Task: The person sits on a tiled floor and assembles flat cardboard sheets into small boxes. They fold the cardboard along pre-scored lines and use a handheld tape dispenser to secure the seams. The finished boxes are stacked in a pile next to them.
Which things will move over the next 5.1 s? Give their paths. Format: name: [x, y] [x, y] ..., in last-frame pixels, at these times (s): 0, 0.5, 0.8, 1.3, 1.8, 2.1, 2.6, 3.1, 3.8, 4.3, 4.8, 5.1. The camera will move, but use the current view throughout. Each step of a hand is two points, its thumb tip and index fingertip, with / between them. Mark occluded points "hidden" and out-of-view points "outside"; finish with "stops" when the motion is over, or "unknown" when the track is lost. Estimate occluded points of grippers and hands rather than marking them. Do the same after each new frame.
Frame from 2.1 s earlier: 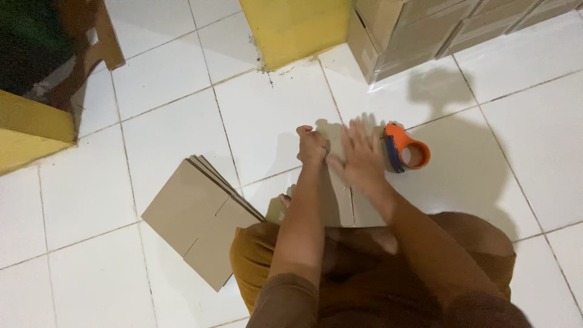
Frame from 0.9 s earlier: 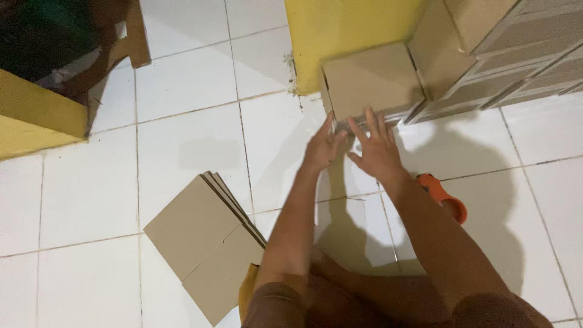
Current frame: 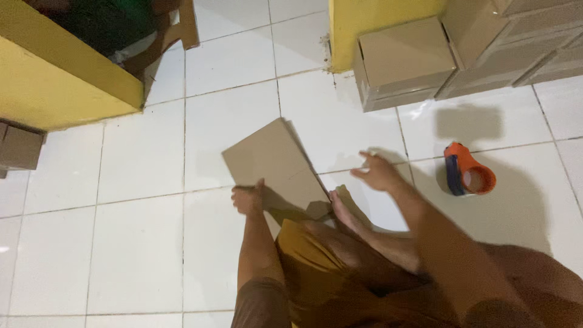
folding brown cardboard box: [273, 171] [284, 130] [356, 112] [381, 181] [383, 186] [384, 193] [405, 177] [406, 174] [404, 184] [404, 190] [409, 190] [412, 188]
orange and blue tape dispenser: [467, 171] [467, 171] [467, 171] [467, 171] [467, 171] [467, 171] [467, 171] [467, 171] [467, 171] [467, 171] [457, 170] [471, 146]
left hand: [261, 182]/[232, 194] [252, 130]/[243, 133] [312, 105]/[290, 100] [355, 136]/[329, 118] [344, 144]/[313, 116] [335, 147]/[307, 124] [356, 158]/[356, 152] [378, 169]/[381, 153] [374, 148]/[370, 145] [380, 148]/[375, 149] stops
right hand: [352, 172]/[362, 153] [322, 162]/[336, 149] [409, 146]/[411, 134] [412, 188]/[403, 184] [401, 190]/[394, 186] [404, 196]/[399, 187] [428, 153]/[431, 138] [399, 212]/[389, 193] [409, 179]/[408, 161] [394, 164]/[406, 140] [448, 182]/[468, 155] [458, 164]/[487, 132]

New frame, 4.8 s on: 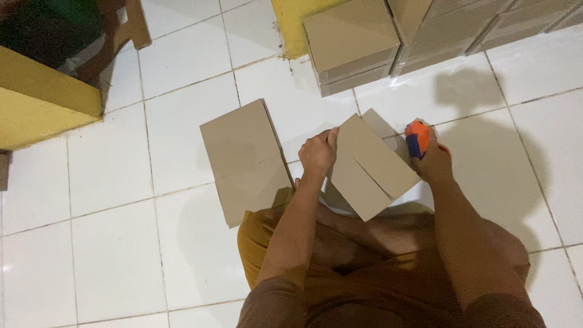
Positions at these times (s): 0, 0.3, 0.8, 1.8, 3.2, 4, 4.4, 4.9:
folding brown cardboard box: [367, 169] [370, 167] [360, 176] [364, 170] [360, 168] [353, 157] [352, 156] [355, 136]
orange and blue tape dispenser: [422, 142] [415, 119] [366, 154] [363, 159] [402, 175] [402, 161] [409, 169] [438, 116]
left hand: [336, 129]/[334, 135] [335, 128]/[333, 133] [338, 121]/[336, 128] [326, 114]/[325, 117] [318, 188]/[348, 127] [329, 191]/[367, 135] [332, 192]/[368, 135] [373, 172]/[351, 116]
right hand: [415, 155]/[433, 126] [409, 138]/[432, 103] [366, 173]/[374, 137] [366, 179]/[372, 143] [407, 196]/[395, 163] [418, 185]/[400, 154] [423, 186]/[402, 162] [430, 135]/[444, 105]

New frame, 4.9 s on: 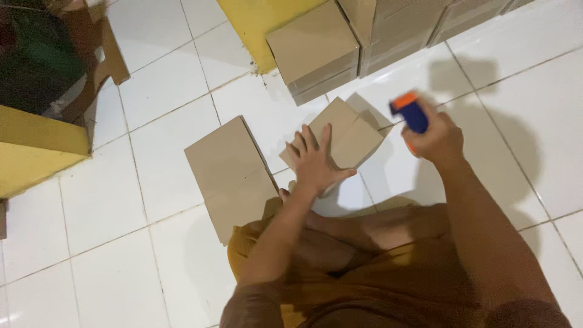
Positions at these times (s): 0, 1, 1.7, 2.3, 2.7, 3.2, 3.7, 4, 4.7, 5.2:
folding brown cardboard box: [335, 144] [318, 161] [337, 164] [341, 165] [336, 170] [344, 165] [339, 177] [337, 171] [327, 148] [329, 160]
orange and blue tape dispenser: [411, 116] [383, 148] [397, 142] [420, 159] [397, 142] [402, 152] [402, 152] [402, 152] [403, 144] [416, 109]
left hand: [355, 177]/[328, 126] [342, 126]/[356, 135] [322, 111]/[319, 112] [335, 117]/[325, 116] [313, 125]/[306, 128] [327, 126]/[318, 131] [311, 134]/[304, 131] [317, 123]/[315, 120] [296, 147]/[276, 152] [316, 158]/[294, 144]
right hand: [407, 134]/[416, 104] [384, 168]/[387, 132] [404, 163]/[398, 128] [427, 178]/[418, 147] [384, 159]/[389, 135] [358, 120]/[361, 124] [360, 123]/[365, 114] [327, 191]/[324, 157] [378, 160]/[405, 132] [416, 123]/[431, 106]

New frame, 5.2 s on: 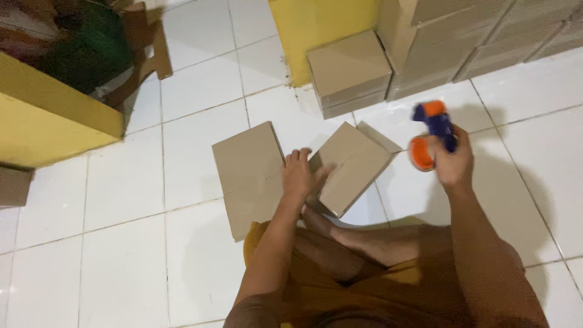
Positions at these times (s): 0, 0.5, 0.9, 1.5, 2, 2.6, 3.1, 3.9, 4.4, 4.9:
folding brown cardboard box: [348, 168] [345, 171] [345, 171] [353, 168] [355, 181] [351, 172] [346, 178] [327, 175] [335, 47] [347, 42]
orange and blue tape dispenser: [432, 133] [396, 160] [409, 165] [407, 163] [406, 166] hidden hidden [393, 181] stops
left hand: [334, 167]/[314, 153] [372, 143]/[377, 144] [336, 119]/[338, 122] [355, 136]/[342, 134] [346, 137]/[333, 137] [338, 137]/[328, 143] [326, 142]/[316, 139] [318, 145]/[303, 141] [318, 94]/[298, 80] [287, 126]/[272, 116]
right hand: [431, 145]/[446, 132] [396, 181]/[404, 149] [413, 187]/[409, 153] [413, 184]/[409, 152] [401, 180]/[396, 159] [372, 136]/[370, 139] [371, 135]/[381, 121] [355, 204]/[375, 180] [358, 96]/[386, 50] [359, 103]/[378, 59]

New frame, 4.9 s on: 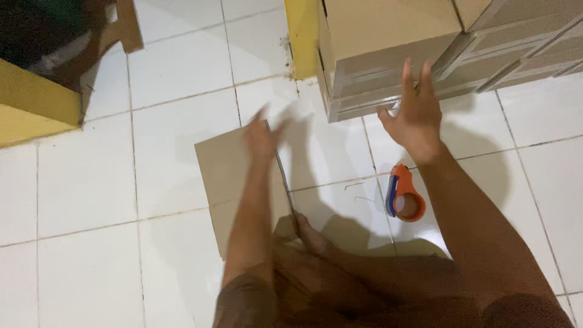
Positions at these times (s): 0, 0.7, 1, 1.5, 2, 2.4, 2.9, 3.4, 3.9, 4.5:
folding brown cardboard box: [387, 44] [405, 83] stops
folding brown cardboard box: [235, 187] [232, 146] [319, 142] [340, 218] [349, 232] [359, 228] [364, 216] [352, 214] [356, 218] [364, 222]
orange and blue tape dispenser: [404, 195] [404, 195] [404, 195] [404, 195] [404, 195] [404, 195] [404, 195] [404, 195] [404, 195] [425, 180]
left hand: [286, 127]/[267, 112] [202, 154]/[194, 162] [265, 145]/[249, 139] [298, 151]/[262, 131] [299, 186]/[274, 148] [318, 190]/[310, 171] [320, 190]/[319, 179] [308, 165]/[299, 154] [329, 162]/[318, 154] [325, 160]/[311, 156]
right hand: [377, 110]/[409, 60] [350, 166]/[365, 136] [378, 197]/[376, 167] [373, 222]/[370, 211] [389, 221]/[386, 207] [384, 187]/[387, 171] [352, 224]/[342, 209] [381, 193]/[382, 175] [345, 186]/[360, 152] [419, 185]/[437, 162]

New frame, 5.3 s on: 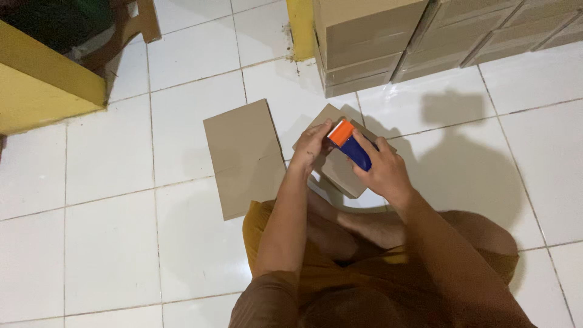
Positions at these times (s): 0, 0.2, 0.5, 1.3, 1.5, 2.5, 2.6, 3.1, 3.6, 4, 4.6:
folding brown cardboard box: [337, 155] [337, 155] [337, 155] [337, 155] [337, 155] [344, 153] [345, 147] [362, 129] [347, 112] [358, 114] [341, 122]
orange and blue tape dispenser: [350, 145] [349, 144] [358, 143] [360, 124] [354, 114] [342, 97] [345, 95] [402, 152] [399, 118] [406, 141] [427, 117]
left hand: [327, 122]/[335, 130] [330, 137]/[335, 129] [283, 116]/[280, 115] [335, 144]/[341, 142] [328, 141]/[331, 139] [306, 141]/[295, 141] [306, 134]/[300, 140] [328, 122]/[309, 118] [344, 136]/[327, 115] [351, 141]/[342, 119] [294, 111]/[279, 109]
right hand: [351, 164]/[355, 132] [351, 166]/[354, 133] [359, 170]/[359, 137] [357, 167]/[360, 136] [350, 166]/[352, 132] [344, 165]/[337, 133] [344, 165]/[336, 133] [402, 197]/[392, 165] [366, 174]/[365, 144] [377, 183]/[367, 157] [387, 146]/[384, 144]

